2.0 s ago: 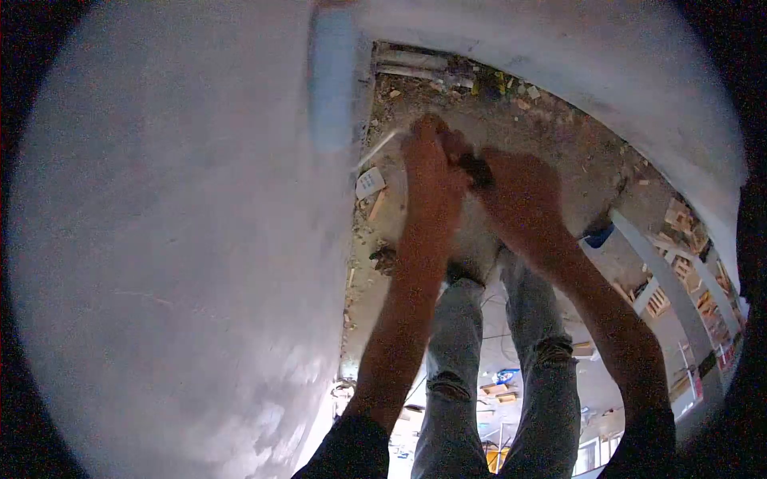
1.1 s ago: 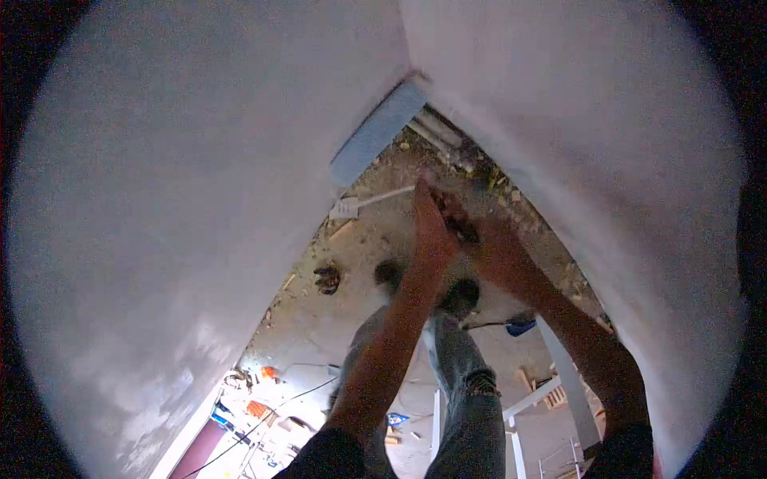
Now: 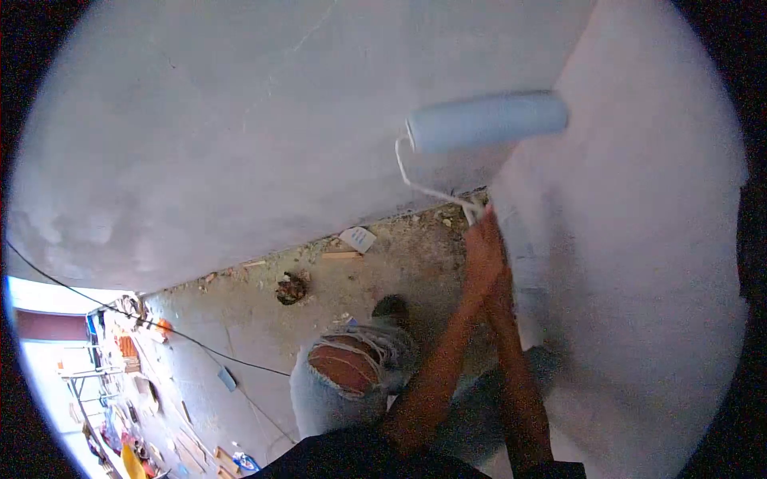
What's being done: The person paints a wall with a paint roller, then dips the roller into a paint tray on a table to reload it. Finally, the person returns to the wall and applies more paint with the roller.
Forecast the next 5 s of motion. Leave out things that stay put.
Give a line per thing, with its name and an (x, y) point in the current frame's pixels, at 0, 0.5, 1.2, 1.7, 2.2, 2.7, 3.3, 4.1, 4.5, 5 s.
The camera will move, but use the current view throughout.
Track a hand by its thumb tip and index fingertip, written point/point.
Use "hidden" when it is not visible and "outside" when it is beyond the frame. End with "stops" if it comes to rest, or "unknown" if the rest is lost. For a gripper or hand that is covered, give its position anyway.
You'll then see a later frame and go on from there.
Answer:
light blue paint roller: (487, 122) (486, 118) (459, 179) (453, 191) (448, 184) (461, 187) (465, 171) (451, 173) (456, 147) (459, 155)
left hand: (490, 218)/(493, 228) (490, 217)/(489, 218) (463, 227)/(469, 226) (451, 239)/(459, 232) (445, 242)/(445, 232) (468, 236)/(477, 250) (473, 235)/(481, 252) (451, 233)/(461, 244) (468, 217)/(477, 235) (465, 217)/(473, 231)
right hand: (477, 261)/(477, 267) (476, 262)/(474, 267) (467, 262)/(466, 268) (465, 271)/(464, 276) (465, 262)/(464, 267) (477, 268)/(475, 273) (486, 263)/(484, 268) (468, 259)/(467, 263) (474, 247)/(472, 251) (471, 244)/(470, 248)

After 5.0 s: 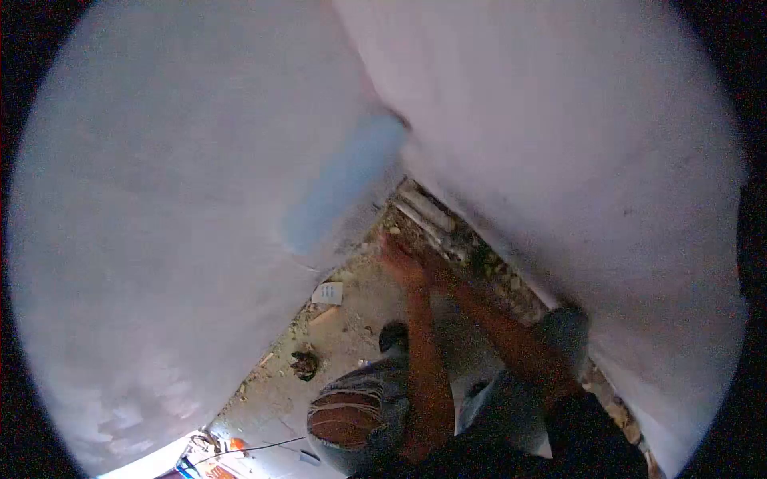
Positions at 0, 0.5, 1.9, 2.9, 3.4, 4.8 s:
light blue paint roller: (345, 182) (362, 213) hidden hidden hidden hidden
left hand: (387, 239)/(405, 244) (419, 280)/(430, 281) unknown
right hand: (411, 257)/(414, 259) (419, 323)/(424, 324) unknown

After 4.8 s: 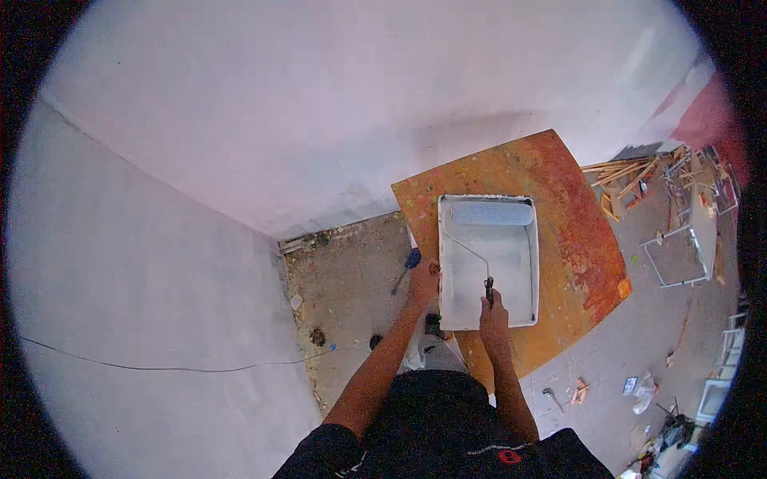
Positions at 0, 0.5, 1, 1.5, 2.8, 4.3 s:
light blue paint roller: (491, 216) (490, 215) (490, 225) (494, 262) (494, 258) (489, 293)
right hand: (485, 298)/(491, 290) (483, 295)/(489, 290) (482, 307)/(488, 302) (480, 349)/(485, 349) (482, 348)/(489, 347) (476, 375)/(483, 373)

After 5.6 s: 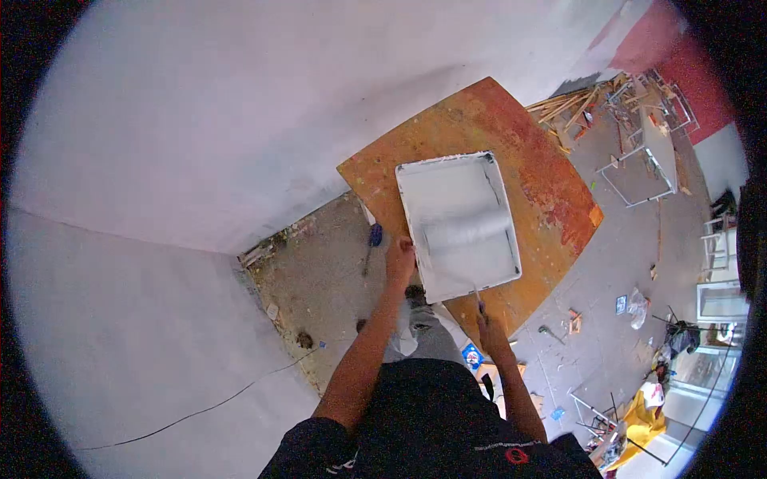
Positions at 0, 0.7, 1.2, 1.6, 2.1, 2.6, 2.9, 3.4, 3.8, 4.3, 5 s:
light blue paint roller: (467, 229) (461, 211) (472, 250) (475, 250) (510, 198) (490, 241) (474, 243) (473, 275) (458, 215) (488, 223) (473, 230)
right hand: (478, 318)/(481, 318) (475, 299)/(478, 296) (480, 341)/(481, 336) (476, 342)/(479, 336) (498, 328)/(495, 335) (513, 323)/(504, 343) (499, 319)/(497, 337) (492, 350)/(492, 343) (492, 296)/(493, 313) (509, 334)/(508, 338) (476, 318)/(481, 319)

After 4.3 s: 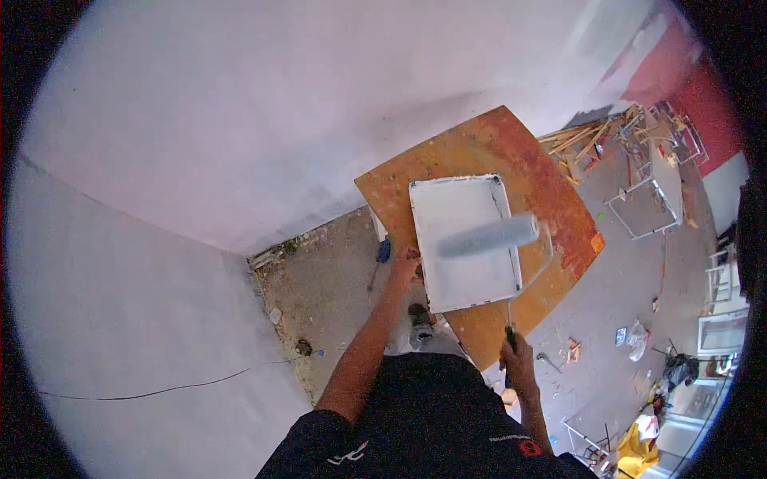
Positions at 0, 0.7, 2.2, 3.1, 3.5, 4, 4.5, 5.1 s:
light blue paint roller: (489, 237) (475, 245) (284, 193) (213, 261) (225, 264) (214, 257) (218, 261) (249, 279)
left hand: (421, 258)/(418, 253) (422, 260)/(418, 250) (300, 285)/(304, 286) (240, 297)/(249, 294) (236, 273)/(238, 269) (224, 262)/(227, 257) (230, 265)/(235, 259) (271, 265)/(273, 263)
right hand: (502, 342)/(501, 347) (472, 327)/(478, 329) (340, 304)/(350, 306) (231, 273)/(235, 276) (242, 269)/(246, 271) (228, 260)/(231, 264) (238, 270)/(242, 272) (281, 270)/(277, 266)

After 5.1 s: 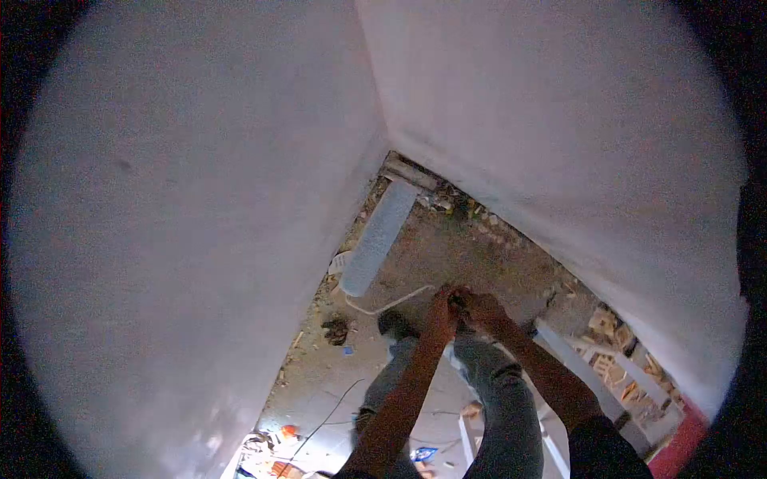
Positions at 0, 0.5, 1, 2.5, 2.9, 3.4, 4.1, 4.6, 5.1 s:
light blue paint roller: (379, 239) (374, 196) (383, 212) (349, 167) (367, 176) (356, 165) (346, 169) (353, 175) (367, 178)
left hand: (457, 292)/(462, 288) (440, 244)/(454, 247) (447, 254)/(459, 254) (414, 206)/(413, 209) (428, 205)/(427, 208) (419, 191)/(419, 195) (409, 205)/(406, 206) (411, 205)/(410, 203) (416, 203)/(417, 202)
right hand: (458, 310)/(457, 289) (453, 268)/(453, 252) (462, 275)/(462, 255) (428, 232)/(425, 224) (436, 224)/(436, 213) (422, 210)/(424, 196) (420, 231)/(420, 217) (415, 229)/(413, 219) (428, 229)/(429, 224)

